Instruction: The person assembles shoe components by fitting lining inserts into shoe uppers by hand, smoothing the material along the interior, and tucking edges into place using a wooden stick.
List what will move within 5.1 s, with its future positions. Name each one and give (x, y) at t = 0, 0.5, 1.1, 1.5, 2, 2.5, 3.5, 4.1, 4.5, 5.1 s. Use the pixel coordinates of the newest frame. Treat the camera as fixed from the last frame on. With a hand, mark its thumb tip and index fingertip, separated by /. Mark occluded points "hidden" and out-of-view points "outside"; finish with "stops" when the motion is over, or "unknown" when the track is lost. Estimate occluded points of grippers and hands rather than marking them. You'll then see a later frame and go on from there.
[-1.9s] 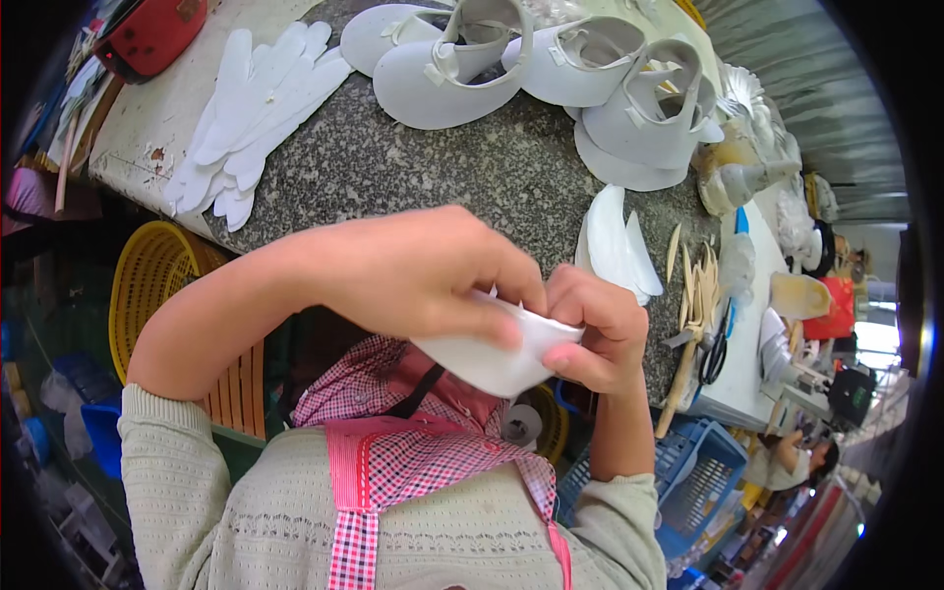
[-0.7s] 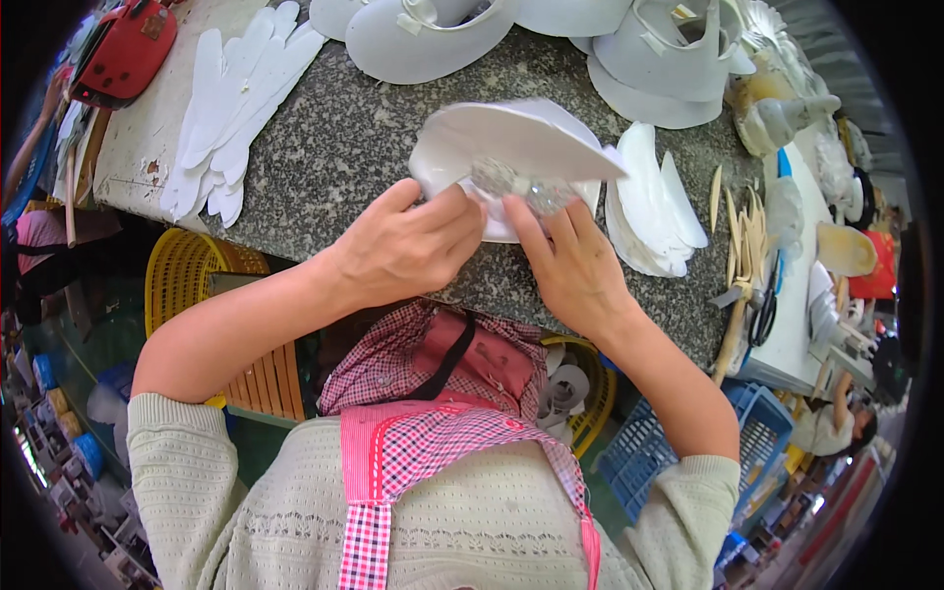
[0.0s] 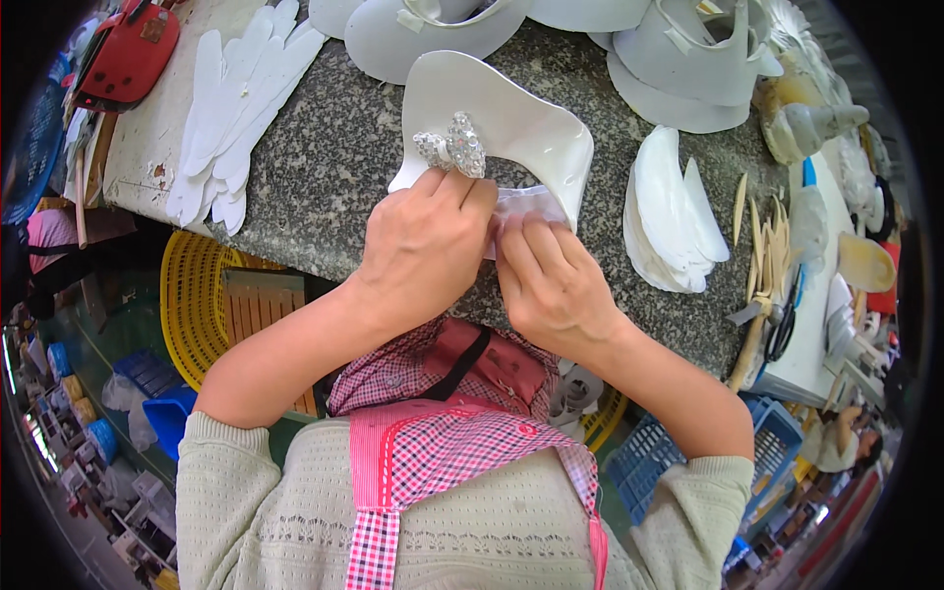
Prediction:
white shoe upper with rhinestone bow: (494, 136) (514, 137) (503, 161) (508, 113) (517, 192) (564, 137) (412, 171) (456, 175) (449, 165) (447, 189)
left hand: (480, 222)/(481, 204) (488, 201)/(491, 193) (440, 258)/(471, 218) (425, 210)/(466, 179) (440, 251)/(444, 220) (346, 154)/(370, 120) (448, 295)/(468, 257) (410, 290)/(430, 247) (434, 231)/(432, 222) (411, 333)/(419, 279)
right hand: (515, 281)/(517, 246) (516, 283)/(517, 247) (521, 277)/(520, 218) (482, 240)/(496, 207) (600, 180)/(558, 145) (568, 145)/(571, 47) (518, 193)/(511, 172) (500, 271)/(475, 233) (469, 261)/(466, 222) (513, 282)/(490, 254)

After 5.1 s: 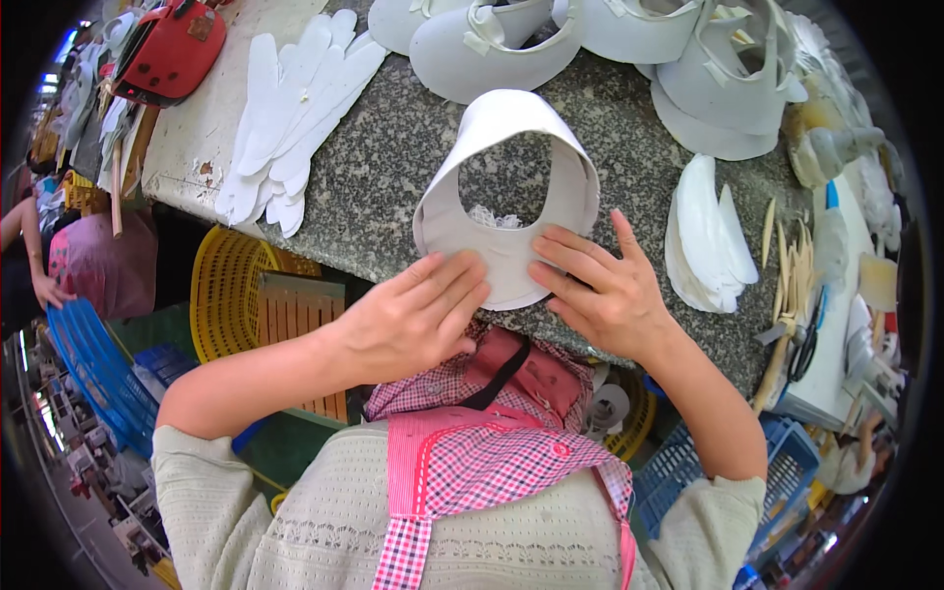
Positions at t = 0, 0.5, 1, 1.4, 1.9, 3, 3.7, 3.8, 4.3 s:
white shoe upper with rhinestone bow: (506, 206) (524, 201) (533, 211) (513, 206) (510, 205) (616, 302) (537, 198) (545, 194) (541, 208)
left hand: (465, 343)/(477, 291) (480, 288)/(509, 251) (487, 291)/(506, 252) (432, 277)/(463, 240) (412, 254)/(458, 240) (560, 281)/(582, 237) (490, 265)/(540, 241) (492, 268)/(548, 240) (480, 307)/(512, 264)
right hand: (562, 299)/(544, 271) (554, 242)/(575, 217) (611, 219)/(612, 194) (493, 307)/(484, 256) (493, 308)/(483, 254) (635, 310)/(652, 282) (579, 301)/(580, 251) (584, 299)/(586, 247) (595, 288)/(589, 245)

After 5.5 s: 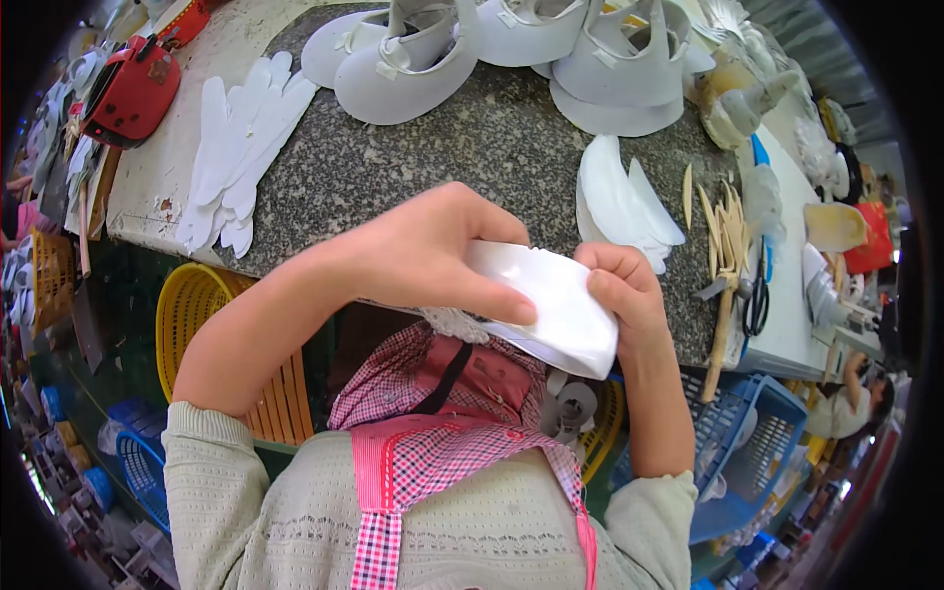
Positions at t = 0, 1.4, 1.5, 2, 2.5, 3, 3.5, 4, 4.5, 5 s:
pale grey shoe upper: (404, 71) (388, 29) (353, 19) (411, 181) (483, 197) (440, 210) (456, 202) (421, 172) stops
pale grey shoe upper: (330, 47) (416, 5) (422, 3) (503, 46) (518, 60) stops
left hand: (523, 310)/(506, 289) outside (292, 9)/outside (325, 133)/(352, 118) (472, 190)/(496, 133) (428, 223)/(422, 205) (422, 222)/(430, 214) (564, 220)/(590, 188) (606, 236)/(622, 224) (597, 164)/(589, 165)
right hand: (596, 274)/(583, 292) outside outside outside (495, 226)/(528, 137) (495, 234)/(494, 225) (554, 235)/(556, 206) (633, 185)/(631, 163) (659, 229)/(656, 213) (630, 243)/(640, 221)

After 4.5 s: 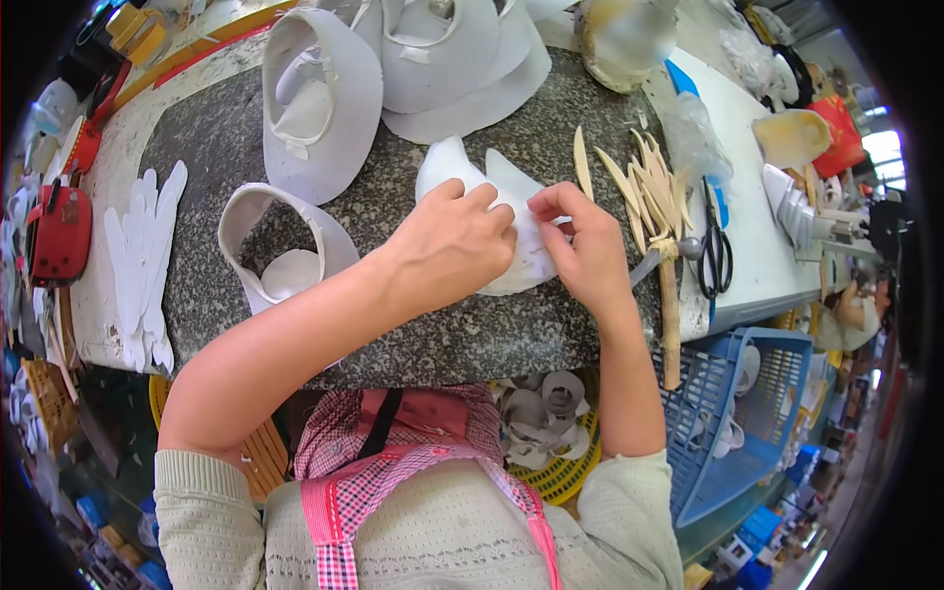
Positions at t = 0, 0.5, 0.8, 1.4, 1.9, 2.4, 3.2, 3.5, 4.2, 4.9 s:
pale grey shoe upper: (288, 251) (288, 251) (288, 251) (288, 251) (288, 251) (310, 258) (319, 274) (314, 241) (392, 350) (369, 288)
white crescent toe insert: (460, 184) (479, 212) (301, 201) (329, 331) (329, 326) (328, 320) hidden hidden hidden hidden
left hand: (481, 255)/(496, 235) (437, 182)/(432, 184) (195, 223)/(211, 215) (270, 339)/(269, 335) (273, 321)/(270, 323) (310, 372)/(295, 324) (319, 334)/(315, 300) (303, 305)/(278, 278) (348, 421)/(381, 366) (298, 313)/(260, 274)
right hand: (547, 223)/(538, 206) (516, 251)/(519, 223) (496, 259)/(524, 208) (365, 314)/(383, 310) (368, 320)/(390, 318) (361, 309)/(385, 298) (321, 313)/(334, 266) (334, 245)/(345, 239) (376, 279)/(415, 239) (378, 267)/(403, 258)

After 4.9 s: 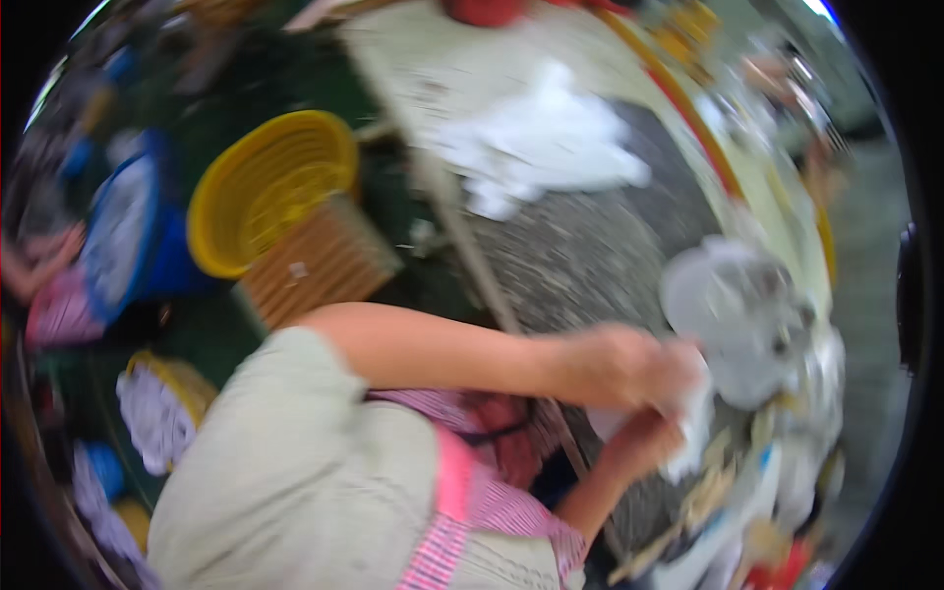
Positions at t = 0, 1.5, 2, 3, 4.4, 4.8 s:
pale grey shoe upper: (671, 410) (634, 355) (662, 408) (624, 364) stops
long white lining strip: hidden hidden hidden (558, 151) (440, 46) (443, 52)
left hand: (655, 381)/(692, 362) (568, 370)/(586, 356) (649, 424)/(683, 368) (603, 128)/(602, 113) outside outside
right hand: (666, 399)/(661, 402) (584, 415)/(603, 395) (570, 425)/(587, 398) (601, 192)/(612, 154) (583, 155)/(584, 159) (570, 157)/(569, 155)

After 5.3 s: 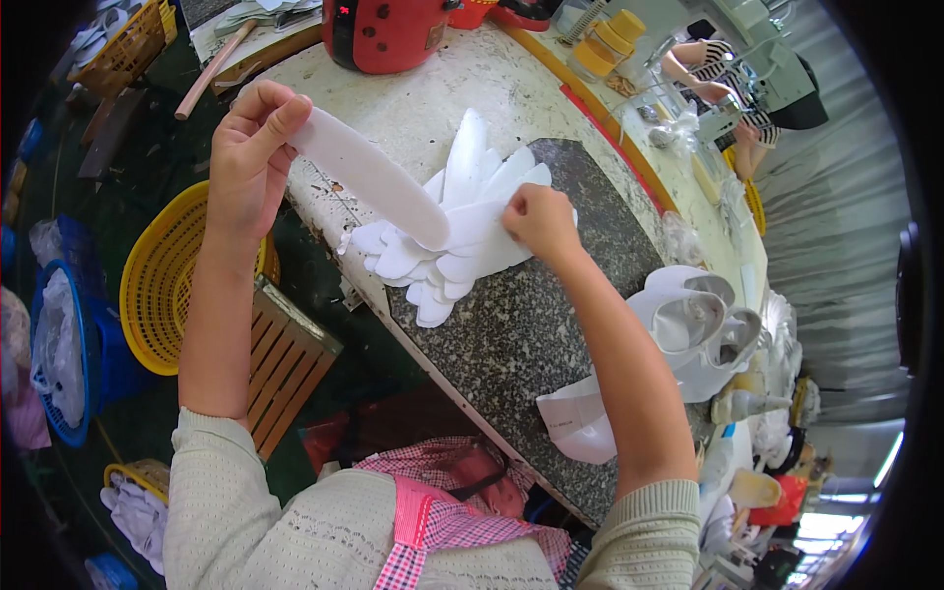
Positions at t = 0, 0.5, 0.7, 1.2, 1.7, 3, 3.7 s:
pale grey shoe upper: (577, 419) (577, 419) (577, 419) (577, 419) (577, 419) (577, 419) (596, 391)
long white lining strip: (372, 176) (371, 181) (365, 177) outside outside outside (672, 435)
left hand: (292, 103)/(293, 108) (297, 106)/(296, 111) (287, 100)/(286, 105) outside outside outside (593, 411)/(600, 370)
right hand: (511, 213)/(515, 215) (501, 215)/(503, 214) (484, 268)/(485, 271) (366, 431)/(374, 422) (364, 439)/(351, 429) (483, 424)/(482, 413) (643, 448)/(660, 440)

